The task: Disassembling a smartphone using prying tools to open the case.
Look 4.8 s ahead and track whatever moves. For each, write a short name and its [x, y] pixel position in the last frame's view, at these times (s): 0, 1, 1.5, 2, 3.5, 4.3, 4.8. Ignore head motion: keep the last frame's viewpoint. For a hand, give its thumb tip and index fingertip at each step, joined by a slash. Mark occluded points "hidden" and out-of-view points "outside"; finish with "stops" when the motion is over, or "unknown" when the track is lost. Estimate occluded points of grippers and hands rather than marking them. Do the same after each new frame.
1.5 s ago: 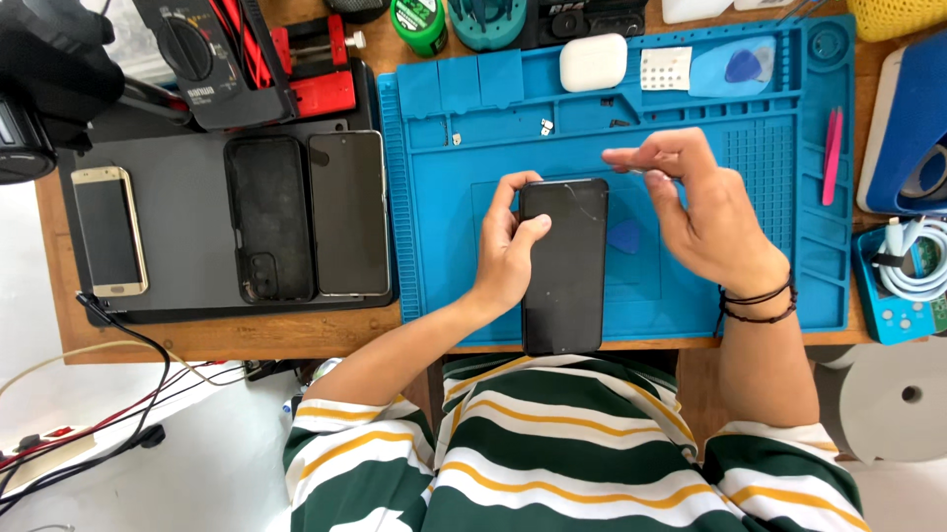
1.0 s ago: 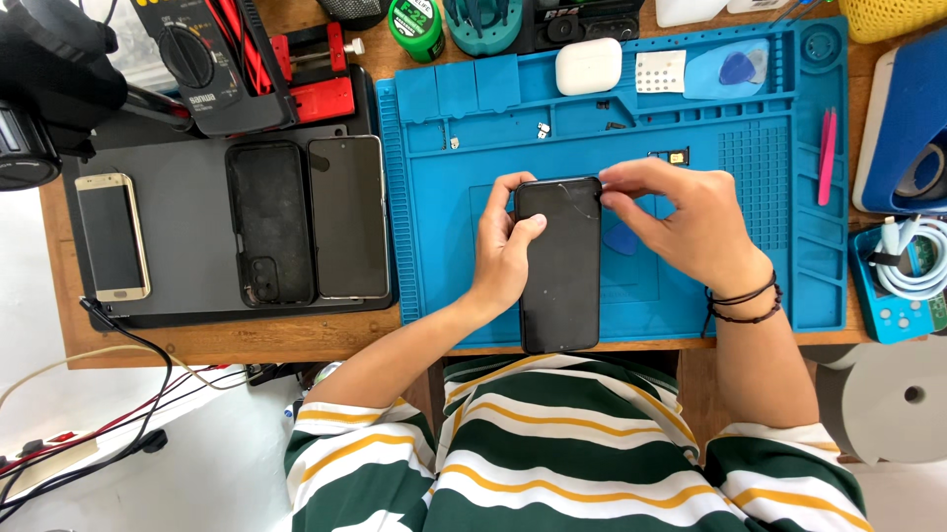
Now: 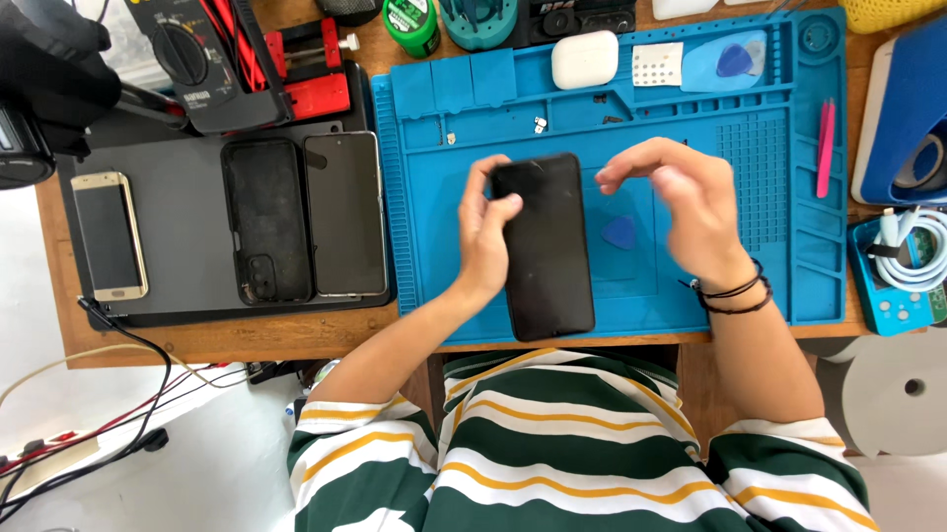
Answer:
black smartphone with cracked screen: [543, 247] [519, 229] [520, 229] [518, 225] [488, 212] [476, 204] [475, 202]
left hand: [512, 193]/[509, 165] [479, 177]/[479, 154] [479, 178]/[477, 153] [474, 176]/[471, 149] [434, 173]/[441, 146] [425, 168]/[421, 136] [424, 163]/[419, 129]
right hand: [649, 172]/[610, 184] [642, 159]/[661, 173] [631, 177]/[637, 176] [665, 138]/[661, 193] [577, 196]/[609, 96] [556, 207]/[530, 165] [557, 210]/[545, 211]

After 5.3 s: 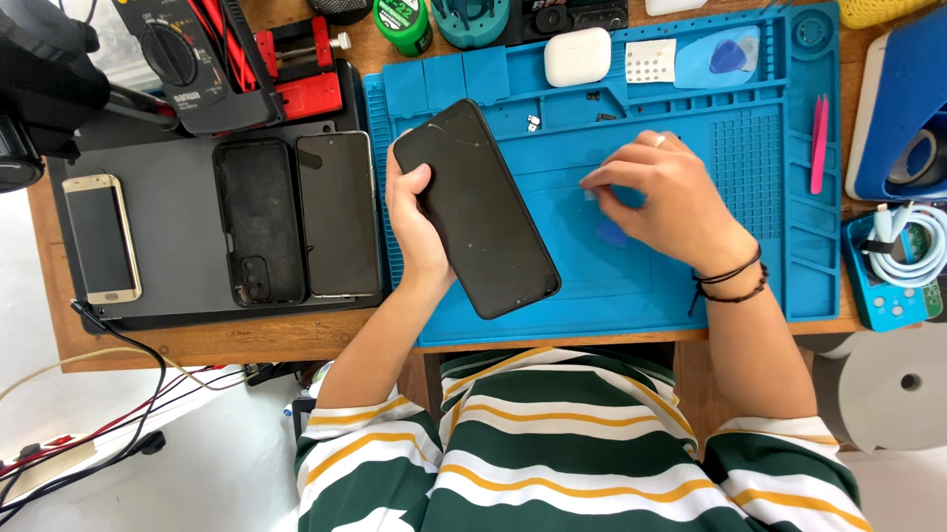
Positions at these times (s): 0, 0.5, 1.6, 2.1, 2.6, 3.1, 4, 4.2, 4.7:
black smartphone with cracked screen: [478, 208] [482, 211] [507, 227] [511, 202] [522, 223] [534, 247] [548, 212] [545, 163] [517, 197]
small clear plastic scrap: [589, 194] hidden outside hidden hidden hidden hidden hidden hidden
left hand: [427, 162]/[427, 142] [432, 166]/[435, 146] [482, 165]/[478, 127] [480, 164]/[473, 136] unknown
right hand: [594, 196]/[588, 196] [579, 213]/[582, 212] outside outside outside [638, 137]/[647, 112] [627, 183]/[619, 120] [618, 207]/[622, 125] [557, 245]/[545, 237]

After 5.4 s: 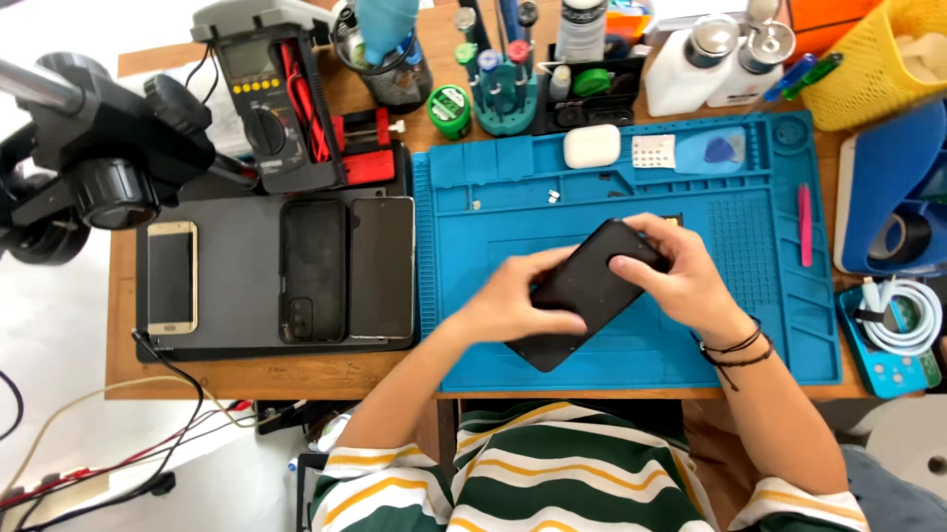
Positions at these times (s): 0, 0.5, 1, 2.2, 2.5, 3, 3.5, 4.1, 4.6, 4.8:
black smartphone with cracked screen: [587, 294] [576, 233] [571, 296] [547, 269] [546, 270] [549, 299] [556, 312] stops
blue triangular prying pick: [629, 289] [629, 289] [629, 283] [637, 263] [629, 284] [633, 294] [636, 320] stops
left hand: [584, 327]/[587, 235] [454, 223]/[497, 206] [537, 250]/[514, 258] [502, 225]/[484, 238] [505, 228]/[487, 241] [526, 291]/[503, 295] [525, 301]/[508, 297] [524, 300]/[500, 297] [515, 304]/[497, 294] [506, 305]/[502, 295]
right hand: [615, 262]/[610, 227] [641, 243]/[657, 221] [615, 275]/[609, 266] [620, 274]/[623, 263] [617, 284]/[616, 280] [625, 295]/[629, 289] [638, 318]/[637, 313] [636, 319]/[634, 315] [645, 319]/[644, 324] [662, 314]/[653, 335]

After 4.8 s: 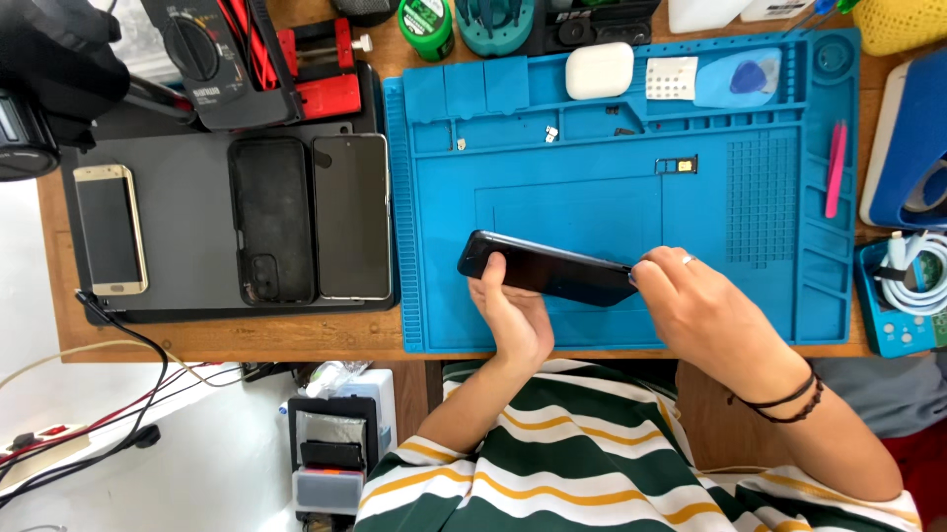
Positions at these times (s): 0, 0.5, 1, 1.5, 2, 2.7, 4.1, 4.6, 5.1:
black smartphone with cracked screen: [547, 269] [548, 271] [546, 275] [548, 276] [547, 274] [556, 281] [567, 296] [619, 261] [622, 236]
blue triangular prying pick: [633, 276] [633, 277] [637, 288] [640, 294] [642, 288] [643, 282] [628, 294] [691, 250] [671, 223]
left hand: [494, 260]/[490, 249] [490, 261]/[487, 258] [491, 258]/[493, 261] [494, 259]/[486, 251] [495, 258]/[492, 260] [465, 269]/[504, 274] [598, 304]/[576, 289] [654, 255]/[600, 273] [659, 245]/[608, 247]
right hand: [668, 273]/[656, 295] [654, 277]/[648, 290] [644, 288]/[636, 289] [640, 294]/[638, 288] [641, 290]/[643, 289] [649, 280]/[656, 291] [620, 292]/[623, 286] [679, 254]/[682, 241] [691, 209]/[700, 224]

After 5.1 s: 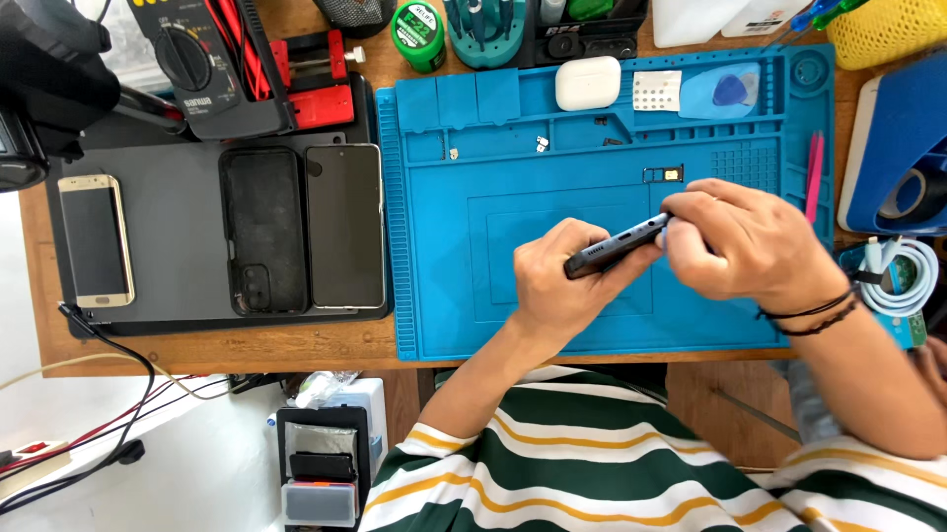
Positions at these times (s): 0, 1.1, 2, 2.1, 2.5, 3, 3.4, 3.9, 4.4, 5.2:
black smartphone with cracked screen: [617, 245] [609, 258] [587, 246] [589, 250] [627, 260] [628, 245] [654, 240] [649, 237] [652, 252] [645, 247]
blue triangular prying pick: [664, 232] [585, 436] [585, 398] [583, 400] [614, 437] [678, 213] [715, 197] [723, 255] [722, 310] [717, 290]
left hand: [653, 254]/[603, 256] [651, 298]/[631, 197] [622, 276]/[614, 185] [624, 278]/[617, 190] [661, 313]/[646, 195] [677, 316]/[636, 178] [703, 309]/[666, 174] [695, 310]/[658, 176] [675, 336]/[667, 185] [651, 311]/[655, 173]
right hand: [683, 219]/[692, 233] [655, 267]/[652, 261] [568, 398]/[581, 388] [572, 402]/[584, 394] [604, 424]/[616, 424] [660, 179]/[654, 203] [686, 171]/[675, 193] [685, 230]/[676, 253] [692, 277]/[678, 290] [680, 261]/[672, 291]

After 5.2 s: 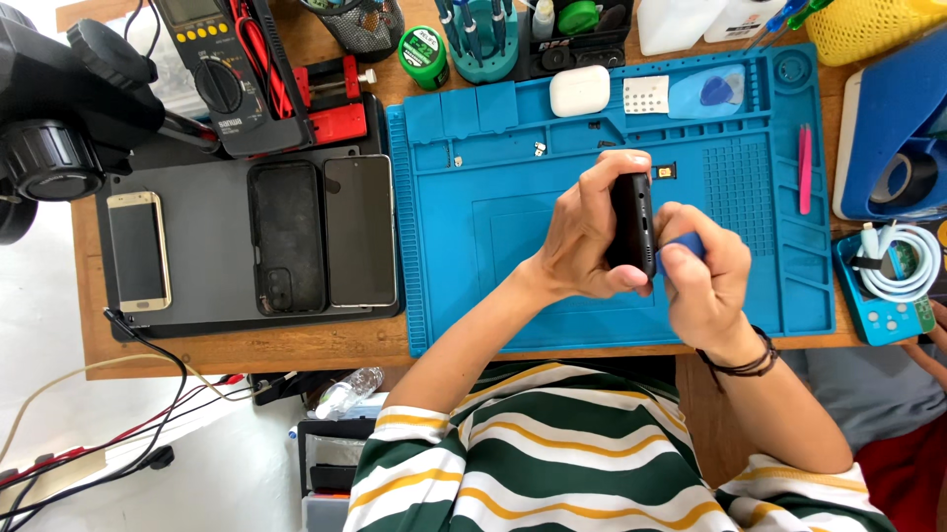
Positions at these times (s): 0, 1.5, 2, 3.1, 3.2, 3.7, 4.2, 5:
black smartphone with cracked screen: [633, 229] [591, 224] [574, 227] [575, 220] [578, 220] [570, 216] [567, 216] [579, 232]
blue triangular prying pick: [684, 248] [631, 168] hidden [616, 238] [619, 245] [627, 296] [625, 301] [622, 311]
left hand: [641, 288]/[640, 162] [582, 169]/[586, 137] [557, 162]/[561, 141] [562, 147]/[553, 132] [558, 147]/[551, 134] [549, 143]/[546, 135] [550, 140]/[551, 132] [543, 157]/[626, 195]
right hand: [667, 241]/[664, 272] [616, 157]/[619, 176] [594, 194]/[597, 213] [600, 228]/[600, 242] [603, 236]/[606, 252] [613, 284]/[612, 296] [599, 302]/[609, 302] [629, 331]/[619, 315]

